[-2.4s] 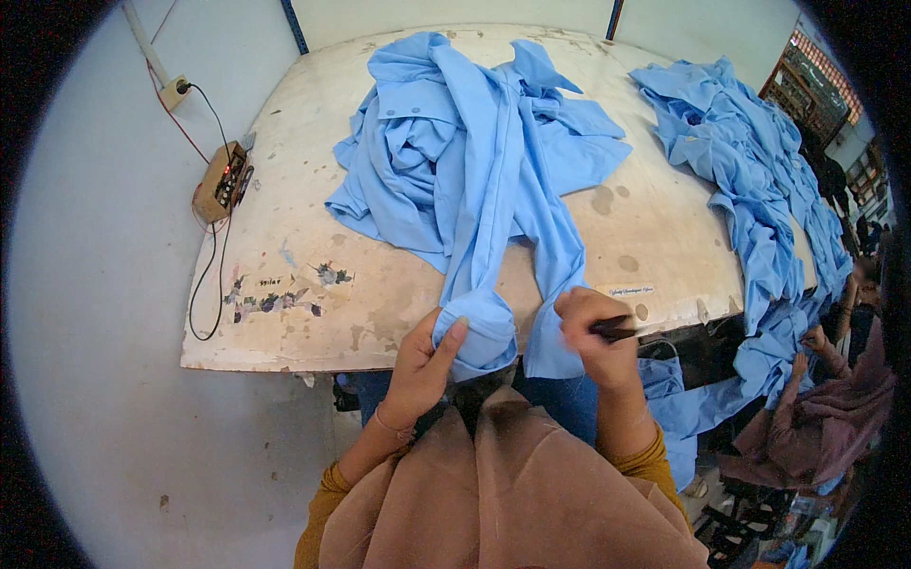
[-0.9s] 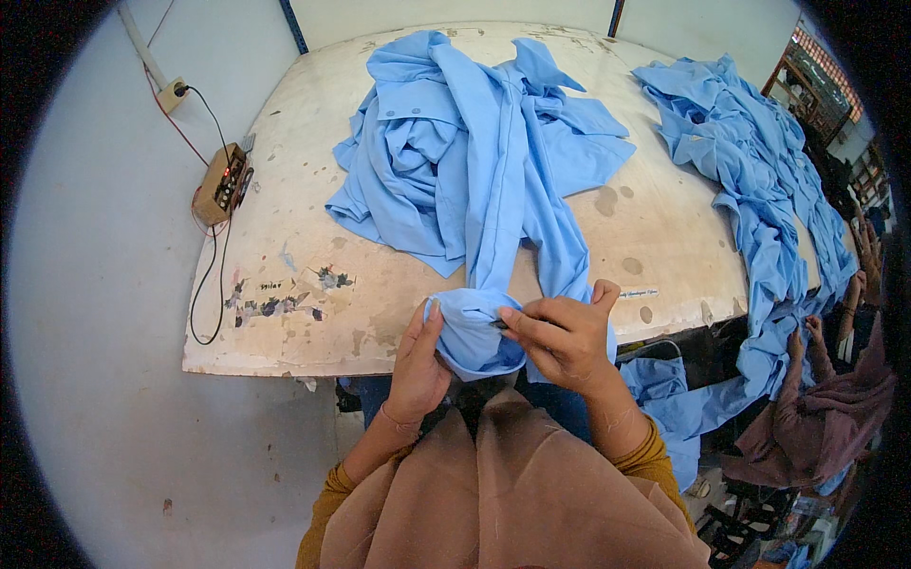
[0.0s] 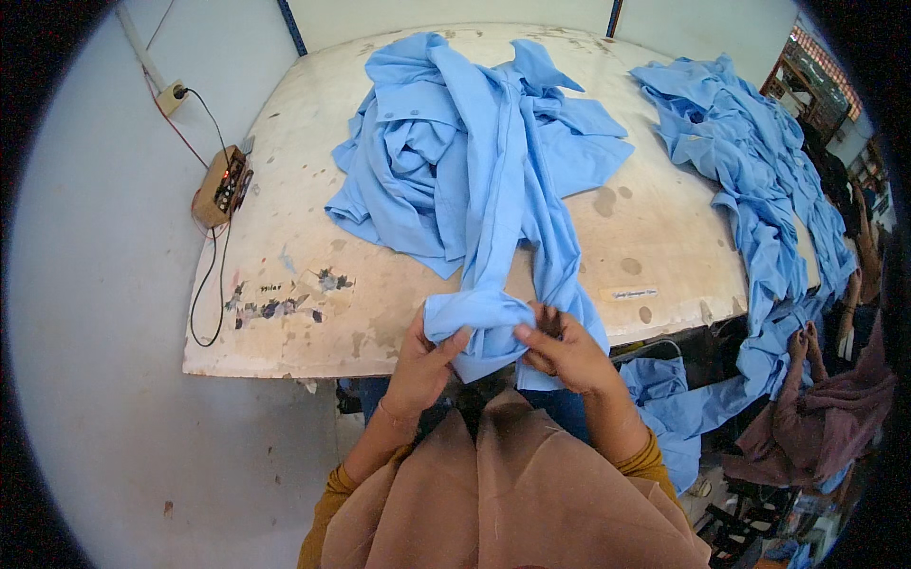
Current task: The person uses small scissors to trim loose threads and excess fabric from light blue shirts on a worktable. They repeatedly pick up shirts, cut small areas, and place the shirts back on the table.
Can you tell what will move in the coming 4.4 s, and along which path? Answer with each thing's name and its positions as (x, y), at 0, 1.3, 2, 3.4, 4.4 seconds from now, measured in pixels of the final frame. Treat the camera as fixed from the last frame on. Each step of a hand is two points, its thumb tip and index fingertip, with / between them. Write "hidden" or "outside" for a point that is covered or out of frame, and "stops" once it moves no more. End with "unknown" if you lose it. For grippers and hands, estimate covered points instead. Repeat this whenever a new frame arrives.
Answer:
small black thread scissors: (547, 326) (629, 311) (565, 281) (575, 335) hidden
light blue buttoned shirt: (401, 149) (401, 149) (401, 149) (401, 149) (364, 183)
light blue trousers: (498, 192) (492, 192) (491, 193) (490, 190) (489, 174)
left hand: (463, 331)/(458, 296) (410, 298)/(446, 276) (416, 306)/(464, 295) (419, 326)/(398, 318) (461, 187)/(453, 146)
right hand: (515, 331)/(508, 315) (612, 305)/(580, 288) (541, 276)/(531, 278) (536, 338)/(550, 328) (545, 224)/(558, 179)

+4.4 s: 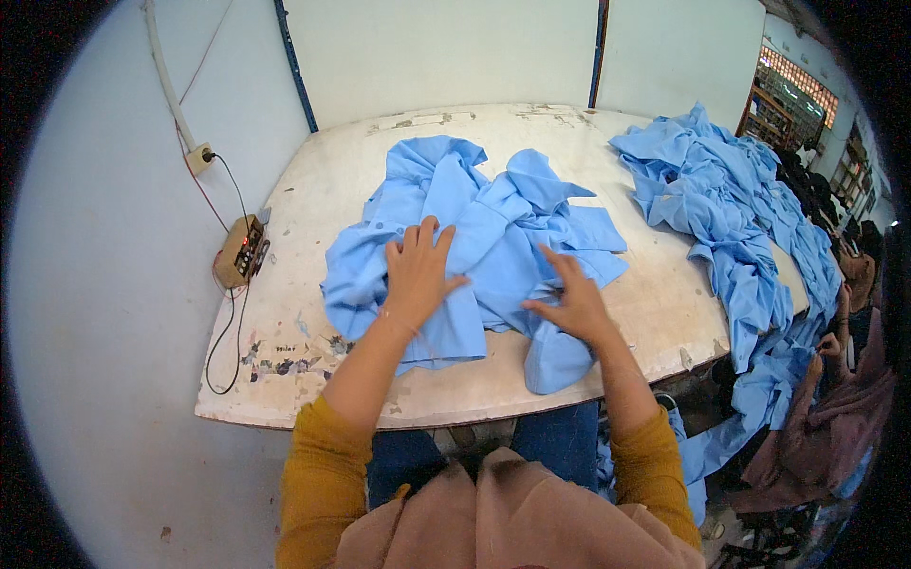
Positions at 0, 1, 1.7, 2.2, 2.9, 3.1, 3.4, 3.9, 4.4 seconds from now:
small black thread scissors: hidden hidden (579, 327) (576, 378) (527, 370) (448, 354) (446, 361) (454, 387) (442, 356)
light blue buttoned shirt: (373, 263) (457, 465) (460, 275) (450, 291) stops
light blue trousers: (481, 256) (464, 267) hidden hidden hidden hidden hidden hidden hidden
left hand: (455, 269)/(448, 233) (243, 403)/(247, 397) (410, 373)/(386, 317) (310, 404)/(326, 389) (437, 358)/(407, 308) (447, 371)/(402, 306) (447, 373)/(393, 310) stops
right hand: (529, 298)/(539, 258) (789, 335)/(790, 333) (559, 344)/(562, 325) (565, 386)/(565, 375) (525, 375)/(511, 352) (450, 361)/(442, 340) (446, 365)/(434, 352) (455, 386)/(443, 376) (450, 361)/(446, 341)

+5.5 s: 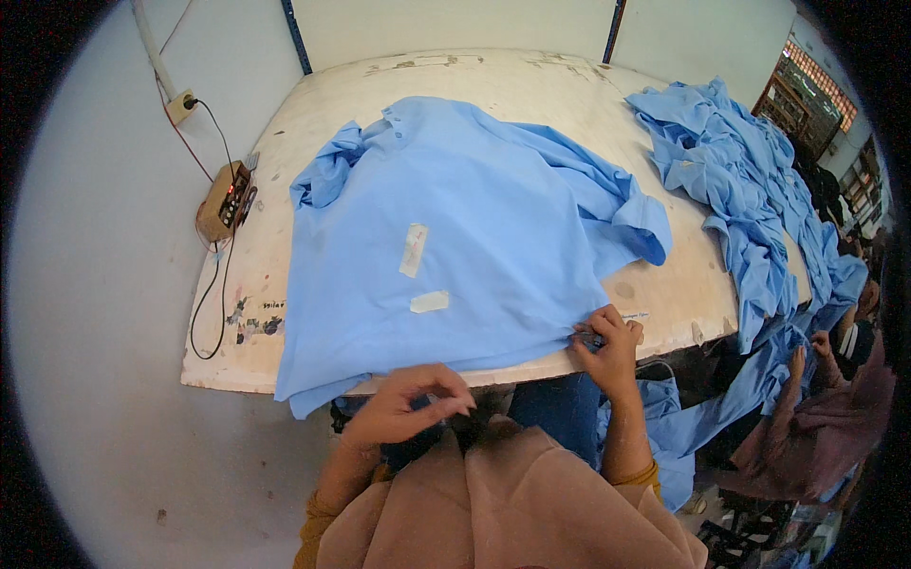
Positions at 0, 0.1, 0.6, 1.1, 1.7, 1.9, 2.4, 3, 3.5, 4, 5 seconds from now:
small black thread scissors: (587, 339) (582, 346) (549, 371) (520, 381) (477, 263) (411, 226) (431, 284) (532, 388) (679, 334) (569, 417) (548, 349)
light blue buttoned shirt: (455, 242) (454, 242) (444, 244) (438, 248) (439, 248) (428, 248) (422, 248) (430, 262) (427, 265) (427, 265) (431, 255)
left hand: (458, 401)/(465, 397) (497, 405)/(510, 409) (490, 347)/(504, 354) (405, 344)/(430, 316) (517, 369)/(517, 365) (515, 370)/(515, 364) (523, 413)/(527, 396) (402, 312)/(397, 268) (406, 338)/(394, 331) (515, 438)/(513, 418) (494, 359)/(494, 343)
right hand: (574, 348)/(581, 332) (565, 352)/(575, 341) (541, 363)/(543, 346) (509, 377)/(508, 349) (467, 273)/(457, 261) (424, 230)/(414, 218) (443, 271)/(432, 264) (528, 394)/(516, 385) (666, 329)/(682, 320) (539, 433)/(535, 406) (515, 353)/(513, 338)

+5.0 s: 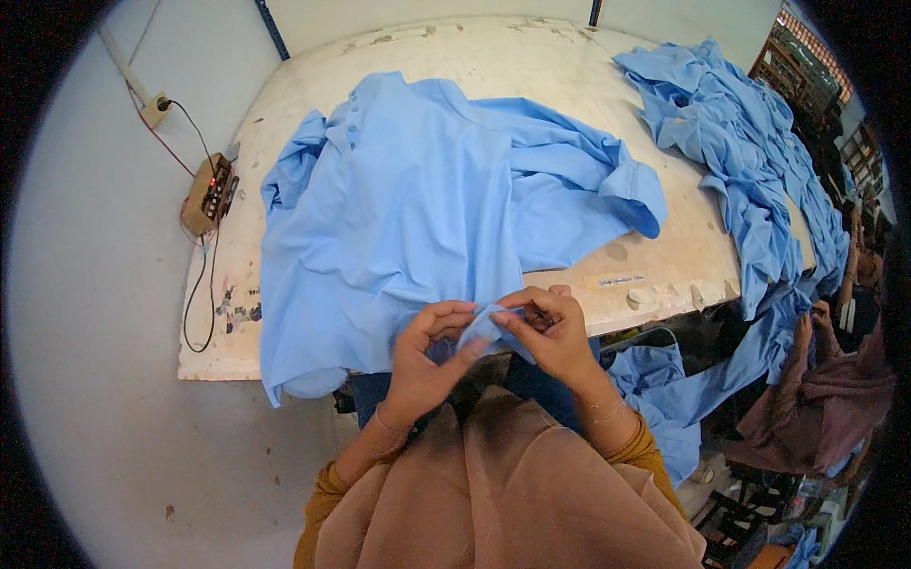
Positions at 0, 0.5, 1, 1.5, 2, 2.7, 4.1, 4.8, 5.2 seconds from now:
small black thread scissors: (531, 319) (527, 331) (531, 359) (708, 239) (563, 310) (575, 199) (408, 243) (425, 334) (453, 336)
light blue buttoned shirt: (406, 228) (405, 227) (401, 228) (448, 230) (437, 237) (423, 231) (430, 222) (420, 220) (421, 224)
left hand: (473, 332)/(474, 314) (468, 355)/(480, 344) (471, 360)/(480, 345) (309, 338)/(308, 332) (399, 405)/(386, 365) (334, 322)/(339, 318) (350, 333)/(354, 302) (390, 340)/(374, 312) (376, 332)/(378, 326)
right hand: (496, 324)/(494, 309) (519, 338)/(521, 326) (504, 358)/(504, 326) (697, 206)/(690, 216) (551, 323)/(541, 302) (545, 193)/(551, 178) (394, 243)/(399, 233) (386, 331)/(376, 317) (404, 336)/(397, 328)

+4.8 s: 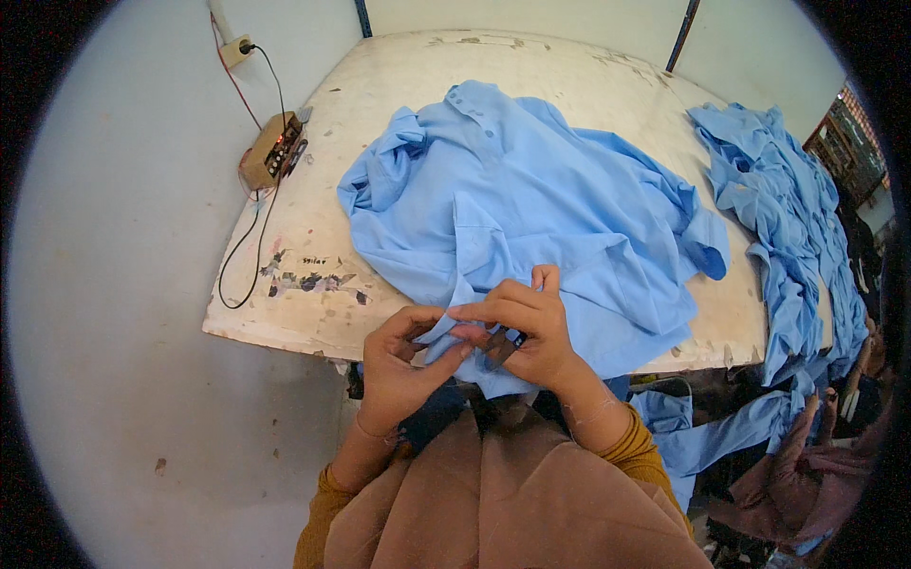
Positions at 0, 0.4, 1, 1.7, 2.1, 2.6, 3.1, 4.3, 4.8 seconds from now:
small black thread scissors: (504, 343) (531, 349) (512, 352) (509, 356) (504, 347) (532, 325) (626, 373) (683, 350) (621, 330)
light blue buttoned shirt: (510, 230) (511, 234) (514, 237) (514, 246) (516, 240) (515, 239) (518, 240) (530, 251) (509, 246)
left hand: (463, 341)/(453, 311) (452, 331)/(454, 325) (455, 339)/(452, 337) (422, 324)/(431, 320) (427, 315)/(433, 317) (460, 331)/(455, 314) (408, 295)/(411, 281) (312, 312)/(319, 320) (377, 287)/(371, 259)
right hand: (464, 332)/(459, 316) (481, 341)/(478, 332) (500, 363)/(493, 326) (501, 369)/(508, 339) (499, 355)/(506, 338) (493, 327)/(497, 316) (611, 396)/(598, 384) (668, 341)/(671, 327) (600, 324)/(616, 278)

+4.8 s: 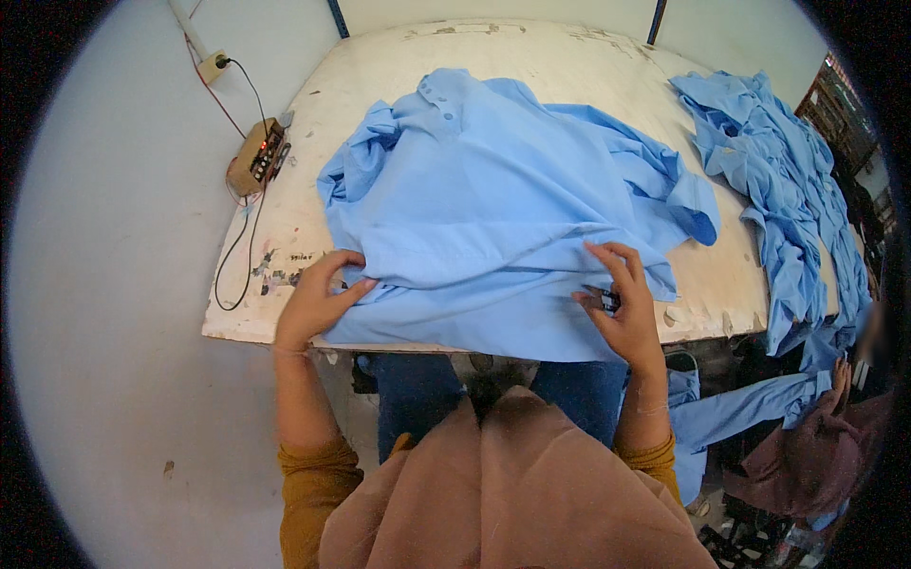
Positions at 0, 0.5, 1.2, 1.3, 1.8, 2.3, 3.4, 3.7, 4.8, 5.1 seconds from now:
small black thread scissors: (605, 300) (687, 307) (664, 243) (670, 257) (697, 342) (520, 287) (531, 300) (518, 302) (506, 326) (500, 322)
light blue buttoned shirt: (481, 223) (483, 226) (487, 245) (493, 247) (505, 266) (505, 254) (494, 253) stops
left hand: (358, 275)/(351, 249) (273, 280)/(269, 271) (358, 271)/(344, 267) (357, 272)/(336, 258) (361, 312)/(353, 291) (486, 297)/(466, 311) (468, 325)/(465, 306) (475, 331)/(467, 324) (475, 341)/(462, 328) (475, 341)/(463, 328)
right hand: (584, 296)/(595, 246) (662, 324)/(654, 287) (640, 237)/(648, 223) (687, 240)/(694, 228) (673, 351)/(691, 324) (528, 300)/(528, 280) (515, 312)/(520, 286) (514, 316)/(512, 293) (514, 335)/(499, 319) (518, 333)/(498, 318)

